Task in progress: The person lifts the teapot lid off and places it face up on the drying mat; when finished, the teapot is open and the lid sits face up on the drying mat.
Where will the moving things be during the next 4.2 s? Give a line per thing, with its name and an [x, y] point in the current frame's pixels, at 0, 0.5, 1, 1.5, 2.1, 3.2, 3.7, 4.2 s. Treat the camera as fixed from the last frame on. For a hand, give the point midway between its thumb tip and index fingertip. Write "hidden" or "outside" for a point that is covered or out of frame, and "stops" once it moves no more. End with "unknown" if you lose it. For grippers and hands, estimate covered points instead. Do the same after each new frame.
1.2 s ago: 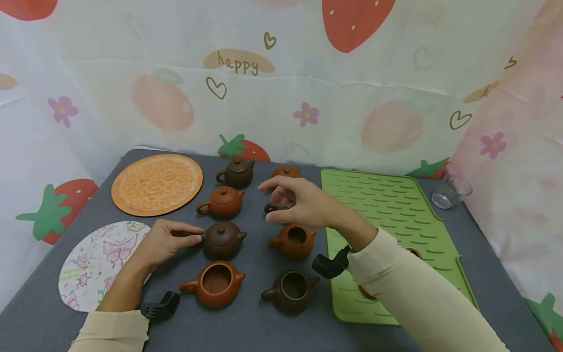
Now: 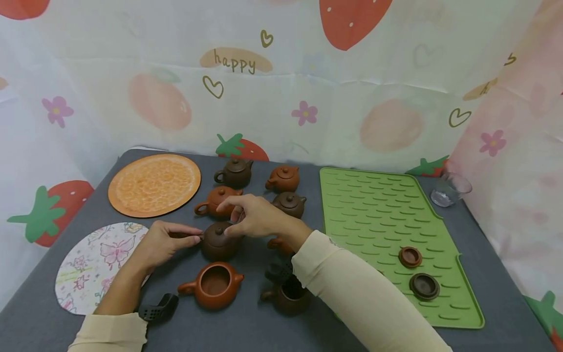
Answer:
dark brown teapot lid: [218, 232] [217, 231] [217, 231] [215, 232] [215, 216] [221, 206] [228, 208] [244, 208]
right hand: [222, 218] [220, 225] [219, 230] [218, 225] [226, 214] [221, 200] [226, 205] [240, 206]

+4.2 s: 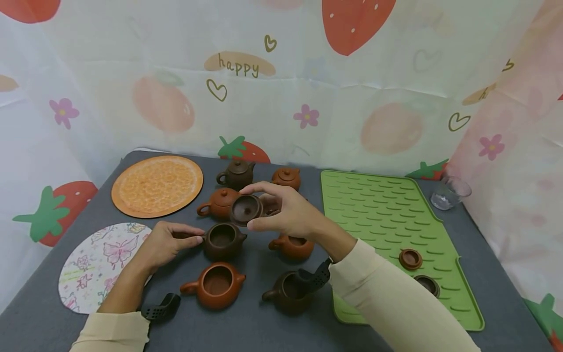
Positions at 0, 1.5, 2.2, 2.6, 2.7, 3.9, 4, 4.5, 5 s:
dark brown teapot lid: [246, 209] [330, 211] [362, 217] [375, 220] [375, 221] [368, 241] [368, 242] [368, 247] [369, 248]
right hand: [243, 207] [322, 207] [352, 214] [364, 217] [364, 217] [357, 235] stops

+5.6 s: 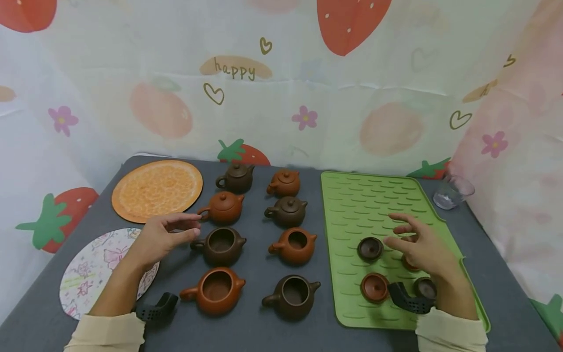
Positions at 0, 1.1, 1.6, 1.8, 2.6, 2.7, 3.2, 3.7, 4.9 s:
left hand: [203, 221] [244, 183] [261, 180] [267, 181] [275, 192] [275, 194] [275, 205] stops
right hand: [375, 221] [364, 175] [338, 170] [327, 173] [298, 181] [296, 182] [287, 189] [285, 197] [287, 200]

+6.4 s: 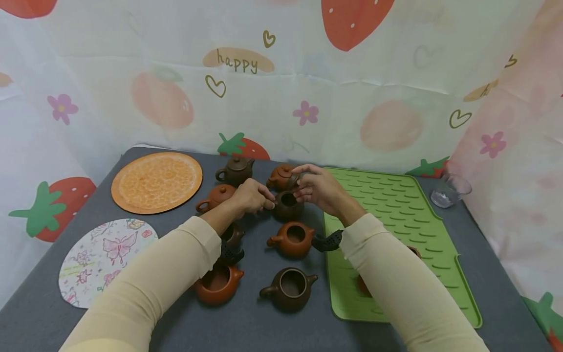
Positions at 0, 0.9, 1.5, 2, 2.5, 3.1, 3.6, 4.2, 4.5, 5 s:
small dark brown teapot lid: [293, 182] [307, 172] [321, 174] [342, 177] [368, 181] [382, 194] [395, 205] [399, 220] [402, 226] [403, 233]
right hand: [290, 177] [301, 173] [314, 175] [335, 177] [357, 182] [371, 193] [382, 203] [387, 216] [388, 222] [390, 229]

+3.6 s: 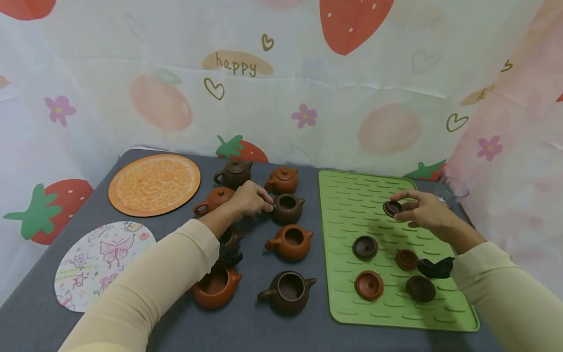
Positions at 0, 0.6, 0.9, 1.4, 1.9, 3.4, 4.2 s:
small dark brown teapot lid: [392, 208] [397, 223] [400, 229] [400, 236] stops
left hand: [271, 204] [271, 204] [271, 204] [271, 204] [271, 204] [270, 197] [259, 176]
right hand: [380, 205] [385, 219] [386, 225] [388, 231] [389, 232] [393, 223] [393, 202]

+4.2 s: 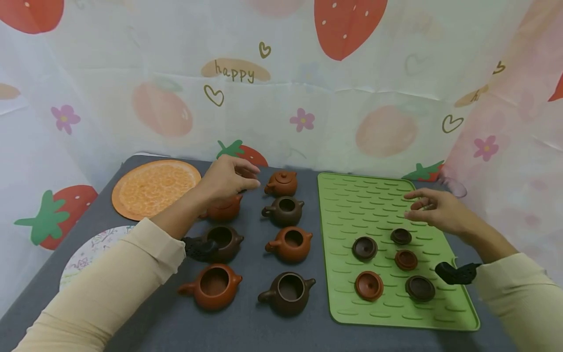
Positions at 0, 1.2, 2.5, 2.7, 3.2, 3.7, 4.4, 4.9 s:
left hand: [258, 179] [219, 185] [210, 205] stops
right hand: [391, 203] [364, 192] [288, 175] [279, 172] [257, 173] [236, 181] [223, 186] [218, 191]

